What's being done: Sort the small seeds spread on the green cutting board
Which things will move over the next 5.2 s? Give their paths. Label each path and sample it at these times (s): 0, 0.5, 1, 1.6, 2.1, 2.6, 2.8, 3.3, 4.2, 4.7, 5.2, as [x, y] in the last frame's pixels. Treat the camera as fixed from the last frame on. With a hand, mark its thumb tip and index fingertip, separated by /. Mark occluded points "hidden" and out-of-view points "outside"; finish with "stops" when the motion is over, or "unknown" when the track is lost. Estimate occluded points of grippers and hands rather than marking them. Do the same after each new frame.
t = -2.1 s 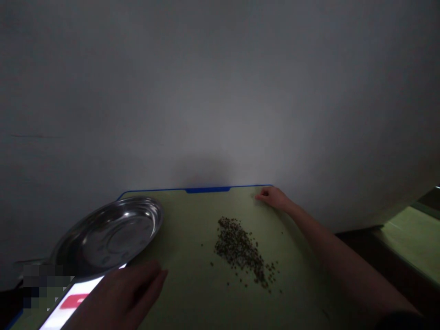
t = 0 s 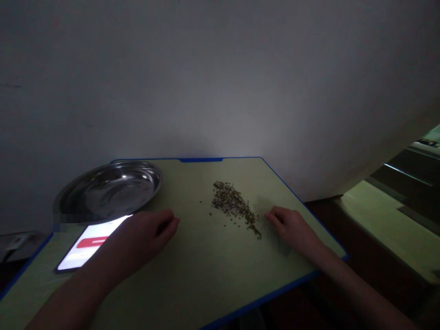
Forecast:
clear plastic scraper: [265, 228] [307, 234] [260, 250] [258, 246] [246, 252] [247, 244] [245, 243] [244, 240] [240, 250] [245, 244] [260, 239]
right hand: [268, 212]/[273, 226] [306, 221]/[304, 223] [262, 231]/[260, 235] [259, 229]/[258, 233] [246, 238]/[244, 243] [247, 229]/[247, 233] [245, 228]/[244, 231] [241, 227]/[240, 227] [240, 236]/[237, 238] [244, 228]/[244, 230] [258, 224]/[257, 226]

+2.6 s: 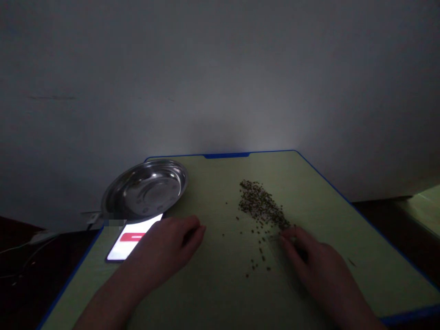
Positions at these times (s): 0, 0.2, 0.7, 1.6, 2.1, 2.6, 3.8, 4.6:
clear plastic scraper: [281, 256] [279, 254] [277, 250] [274, 263] [279, 255] [300, 254] [289, 247] [285, 247]
right hand: [283, 239]/[280, 241] [280, 237]/[277, 238] [274, 235]/[272, 233] [273, 247]/[269, 246] [278, 238]/[277, 237] [297, 236]/[294, 236] [286, 224]/[284, 226] [280, 226]/[278, 227]

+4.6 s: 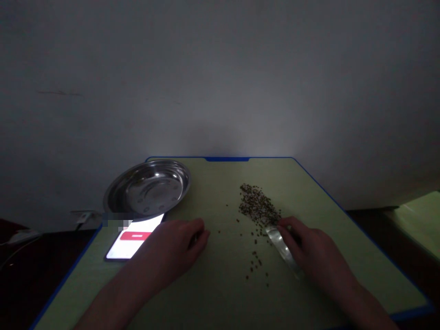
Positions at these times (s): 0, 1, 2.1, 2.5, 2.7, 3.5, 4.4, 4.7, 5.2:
clear plastic scraper: [284, 250] [285, 249] [274, 242] [268, 242] [257, 245] [250, 235] [230, 197] [222, 198] [223, 219]
right hand: [280, 229]/[277, 231] [283, 234]/[279, 236] [270, 225]/[269, 226] [265, 225]/[264, 226] [258, 226]/[258, 226] [249, 216]/[252, 217] [225, 187]/[233, 188] [212, 187]/[223, 187] [207, 212]/[220, 207]

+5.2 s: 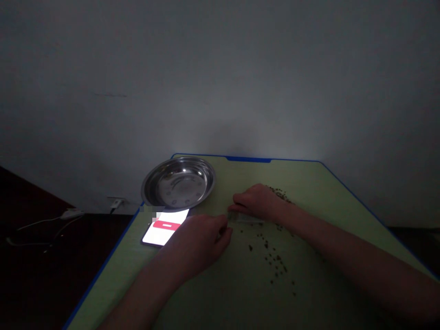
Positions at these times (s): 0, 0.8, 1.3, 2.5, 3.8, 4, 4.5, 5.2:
clear plastic scraper: [245, 218] [243, 223] [255, 260] [273, 300] [302, 298] [318, 325] [285, 308] outside
right hand: [229, 208]/[241, 205] [228, 214]/[240, 211] [240, 247]/[255, 242] [253, 271]/[268, 277] [286, 272]/[299, 287] [297, 284]/[303, 297] [265, 281]/[275, 294] [229, 318]/[243, 315]

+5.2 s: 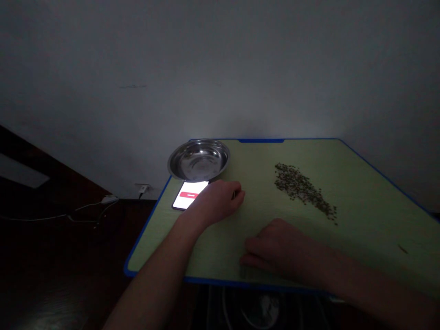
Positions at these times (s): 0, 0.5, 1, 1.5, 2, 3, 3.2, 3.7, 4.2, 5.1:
clear plastic scraper: [261, 275] [297, 244] [338, 165] [338, 184] [351, 196] [298, 178] [297, 169] [305, 177] [356, 205] [356, 224]
pile of small seeds: [300, 187] [300, 187] [300, 187] [300, 187] [300, 187] [280, 174] [282, 173] [290, 181] [295, 181] [295, 181]
right hand: [245, 260]/[257, 260] [287, 227]/[303, 238] [334, 152]/[339, 166] [326, 164]/[336, 177] [350, 187]/[352, 198] [292, 172]/[287, 173] [292, 160]/[288, 160] [302, 169]/[294, 170] [353, 191]/[342, 191] [351, 209]/[339, 208]

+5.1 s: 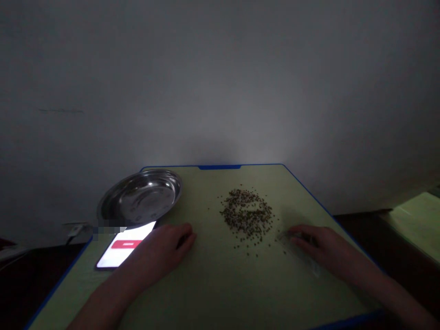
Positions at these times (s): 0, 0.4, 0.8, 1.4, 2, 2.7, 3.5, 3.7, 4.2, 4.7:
clear plastic scraper: [300, 252] [294, 257] [276, 255] [268, 271] [265, 272] [269, 264] [271, 265] [266, 258] [266, 258] [264, 246]
right hand: [294, 237]/[287, 235] [288, 240]/[282, 235] [272, 243]/[271, 237] [266, 257]/[262, 251] [264, 259]/[260, 252] [265, 253]/[262, 246] [266, 247]/[264, 240] [264, 246]/[260, 239] [262, 245]/[259, 238] [261, 237]/[258, 231]

